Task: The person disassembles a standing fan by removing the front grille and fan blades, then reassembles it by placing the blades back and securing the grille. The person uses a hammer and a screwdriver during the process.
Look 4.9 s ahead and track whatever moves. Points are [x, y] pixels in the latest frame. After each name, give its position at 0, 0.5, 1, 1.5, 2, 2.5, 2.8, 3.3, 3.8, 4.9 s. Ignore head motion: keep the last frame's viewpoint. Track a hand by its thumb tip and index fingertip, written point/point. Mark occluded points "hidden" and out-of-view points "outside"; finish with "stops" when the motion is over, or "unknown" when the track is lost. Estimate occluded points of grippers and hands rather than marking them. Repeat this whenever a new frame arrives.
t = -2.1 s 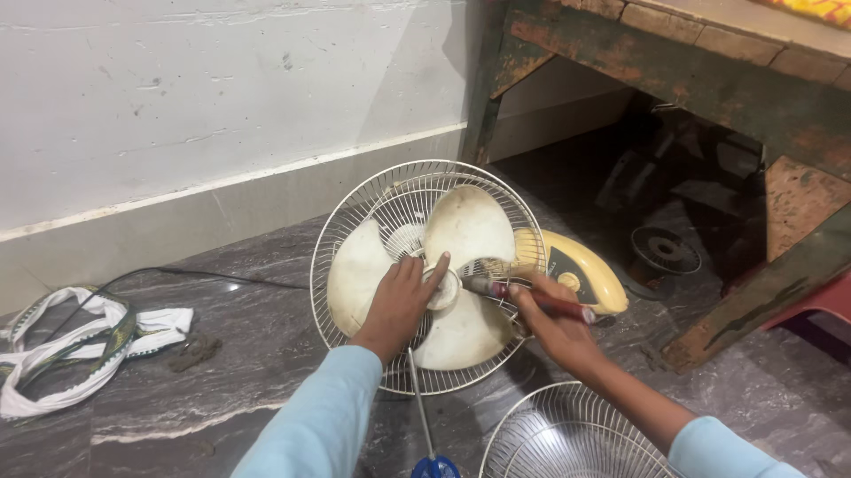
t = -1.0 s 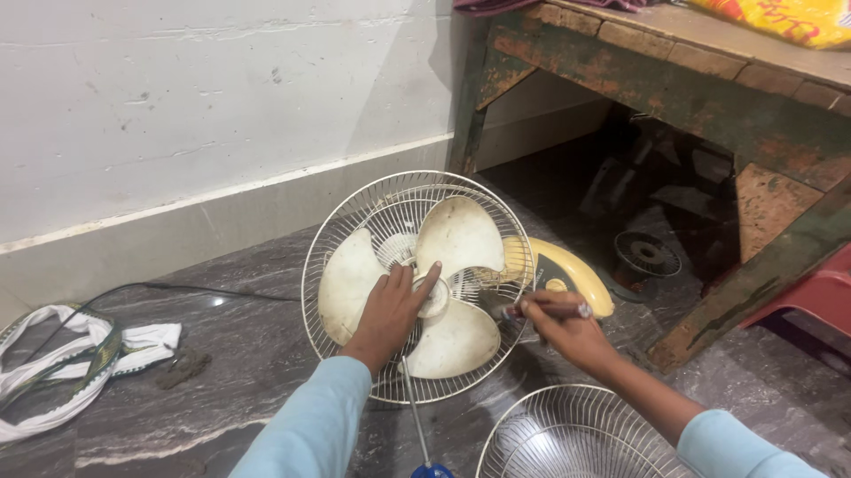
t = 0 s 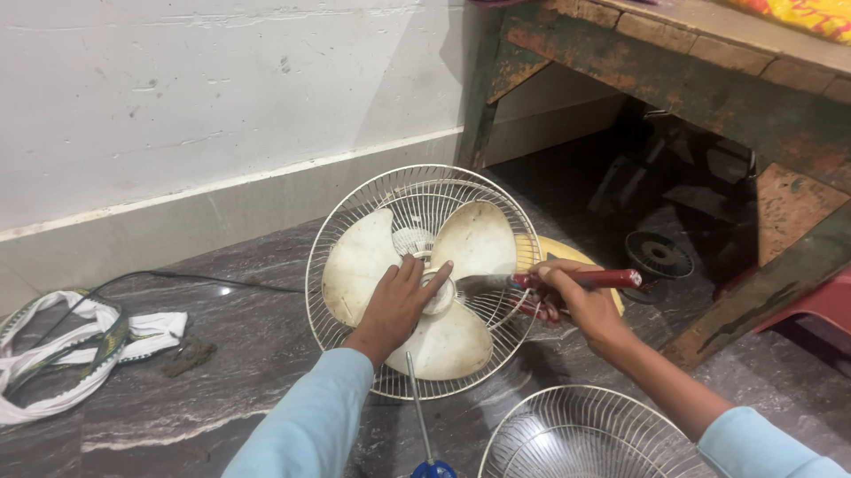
red-handled paintbrush: [545, 280] [532, 294] [526, 295] [525, 310] [538, 299] [525, 308] [533, 324] [549, 321] [536, 300] [537, 305]
left hand: [411, 297]/[449, 259] [414, 296]/[451, 260] [419, 317]/[444, 258] [425, 322]/[445, 257] [425, 322]/[449, 257] [421, 309]/[450, 255] [427, 325]/[448, 260] [426, 321]/[450, 259] stops
right hand: [546, 272]/[530, 283] [524, 284]/[524, 289] [518, 286]/[515, 284] [523, 329]/[520, 321] [540, 320]/[521, 294] [535, 324]/[522, 321] [542, 341]/[526, 333] [561, 339]/[541, 334] [538, 312]/[525, 313] [523, 306]/[532, 317]

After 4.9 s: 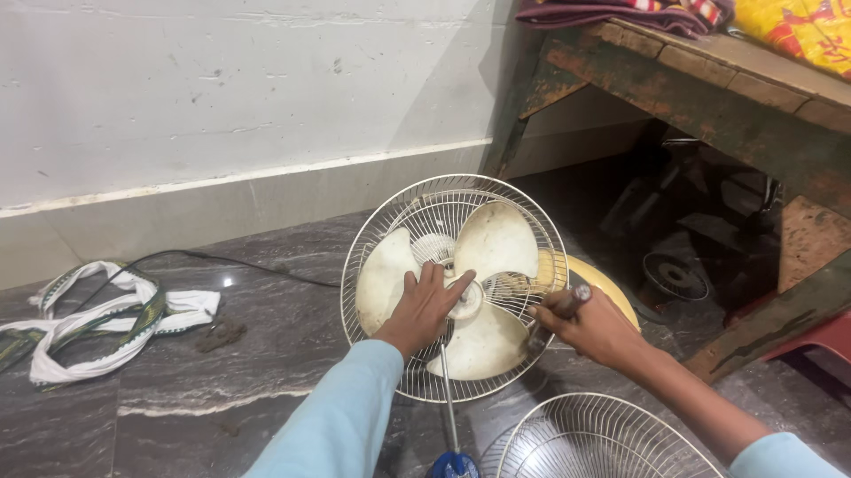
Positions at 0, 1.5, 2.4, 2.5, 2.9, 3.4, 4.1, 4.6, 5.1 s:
red-handled paintbrush: [553, 316] [526, 455] [538, 369] [528, 372] [543, 322] [565, 247] [569, 300] [583, 248] [586, 256]
left hand: [438, 318]/[469, 272] [448, 300]/[476, 276] [429, 324]/[426, 293] [427, 326]/[417, 291] [423, 315]/[423, 304] [437, 337]/[432, 316] [448, 342]/[480, 305] [490, 336]/[494, 265] [474, 319]/[498, 290]
right hand: [539, 315]/[547, 327] [553, 438]/[553, 429] [509, 346]/[526, 354] [500, 356]/[519, 359] [525, 314]/[538, 322] [547, 252]/[550, 245] [552, 289]/[546, 277] [563, 237]/[559, 244] [569, 246]/[557, 255]

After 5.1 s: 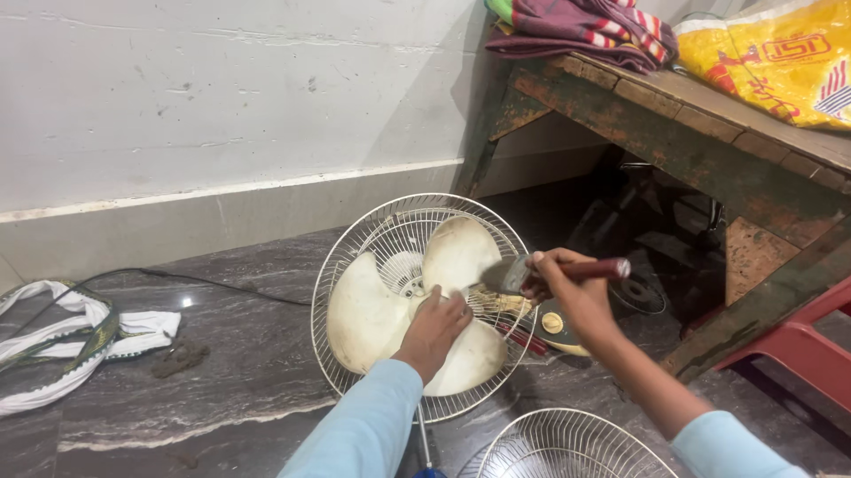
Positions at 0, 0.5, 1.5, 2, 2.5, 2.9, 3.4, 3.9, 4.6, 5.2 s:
white and yellow table fan: [433, 308] [430, 309] [429, 309] [430, 310] [424, 308] [412, 302] [406, 303] [404, 303] [403, 304] [397, 305]
red-handled paintbrush: [553, 272] [558, 293] [539, 292] [537, 303] [531, 296] [565, 292] [519, 356] [479, 412] stops
left hand: [446, 335]/[470, 306] [442, 328]/[458, 298] [437, 332]/[451, 308] [436, 333]/[453, 307] [429, 331]/[447, 304] [389, 332]/[433, 313] [393, 323]/[415, 292] [396, 322]/[410, 289] [391, 323]/[409, 288] [383, 327]/[404, 284]
right hand: [537, 262]/[527, 272] [543, 284]/[532, 286] [525, 279]/[520, 293] [524, 304]/[524, 282] [519, 299]/[509, 300] [557, 265]/[556, 282] [504, 339]/[510, 337] [501, 288]/[471, 311] [493, 311]/[480, 320] [482, 317]/[469, 320]

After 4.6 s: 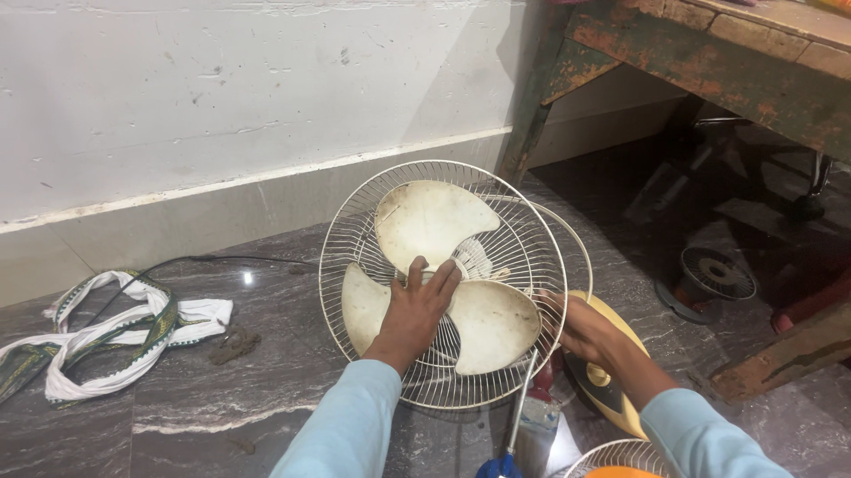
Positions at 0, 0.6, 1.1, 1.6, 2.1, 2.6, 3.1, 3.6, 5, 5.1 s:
left hand: [438, 305]/[456, 270] [430, 310]/[450, 266] [426, 309]/[441, 266] [424, 315]/[445, 272] [424, 312]/[443, 268] [424, 312]/[442, 268] [423, 314]/[443, 267] [424, 314]/[443, 269] stops
right hand: [546, 293]/[531, 302] [534, 299]/[520, 301] [524, 301]/[511, 300] [519, 305]/[509, 305] [528, 305]/[512, 300] [518, 301]/[508, 302] [530, 304]/[516, 304] [528, 305]/[518, 306] [647, 309]/[665, 298] [648, 315]/[663, 305]

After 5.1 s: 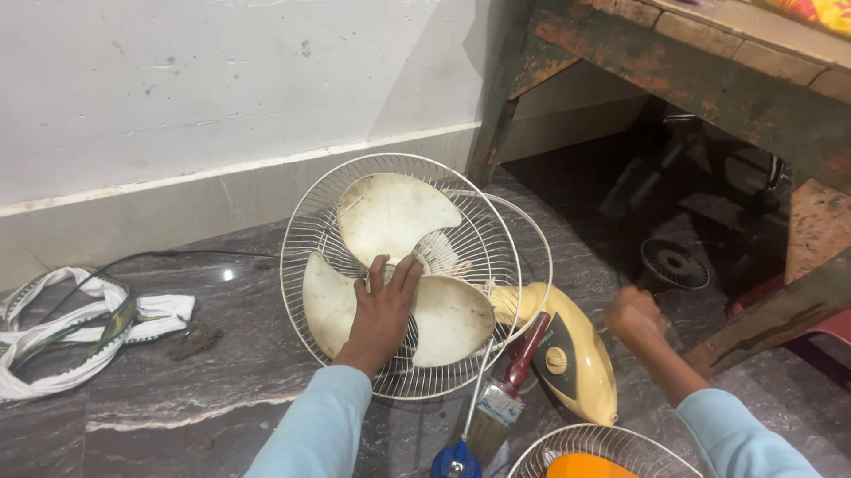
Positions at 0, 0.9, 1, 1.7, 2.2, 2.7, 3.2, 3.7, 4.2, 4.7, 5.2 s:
white and yellow table fan: [412, 279] [412, 278] [411, 278] [416, 278] [418, 284] [429, 280] [455, 253] [444, 249] [438, 269] [435, 253] [450, 253]
left hand: [398, 302]/[416, 262] [396, 312]/[429, 284] [393, 311]/[430, 283] [394, 299]/[380, 229] [413, 304]/[392, 288] [424, 296]/[402, 296] [459, 316]/[427, 301] [428, 317]/[411, 290] [413, 331]/[409, 329] [390, 311]/[386, 301] [347, 292]/[356, 280]
right hand: [614, 307]/[628, 297] [518, 269]/[497, 288] [515, 269]/[498, 296] [530, 272]/[546, 307] [491, 234]/[493, 236] [502, 208]/[495, 207] [537, 247]/[514, 228] [531, 292]/[510, 252] [520, 315]/[491, 290] [514, 305]/[495, 266] [530, 307]/[521, 265]

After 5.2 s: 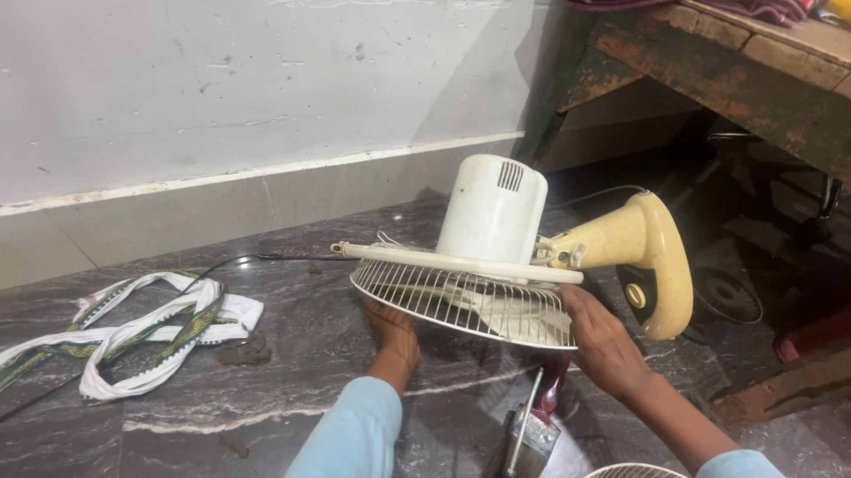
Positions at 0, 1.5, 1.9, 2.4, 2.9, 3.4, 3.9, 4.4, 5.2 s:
white and yellow table fan: [484, 266] [503, 280] [499, 277] [508, 265] [515, 245] [509, 253] [503, 263] [500, 270] [505, 264]
white grille clamp ring: [459, 263] [459, 263] [459, 263] [459, 263] [479, 250] [499, 226] [584, 232] [582, 209] [641, 271]
left hand: [375, 297]/[383, 285] [458, 352]/[488, 322] [467, 324]/[474, 299] [477, 324]/[480, 303] [481, 303]/[481, 292] [479, 294]/[482, 283] [478, 302]/[486, 281] [471, 312]/[480, 295] [469, 307]/[477, 291]
right hand: [567, 328]/[562, 285] [594, 357]/[587, 300] [581, 347]/[577, 299] [603, 336]/[590, 292] [540, 318]/[528, 248] [547, 238]/[550, 225] [670, 210]/[668, 222] [649, 227]/[664, 244] [543, 290]/[537, 261]

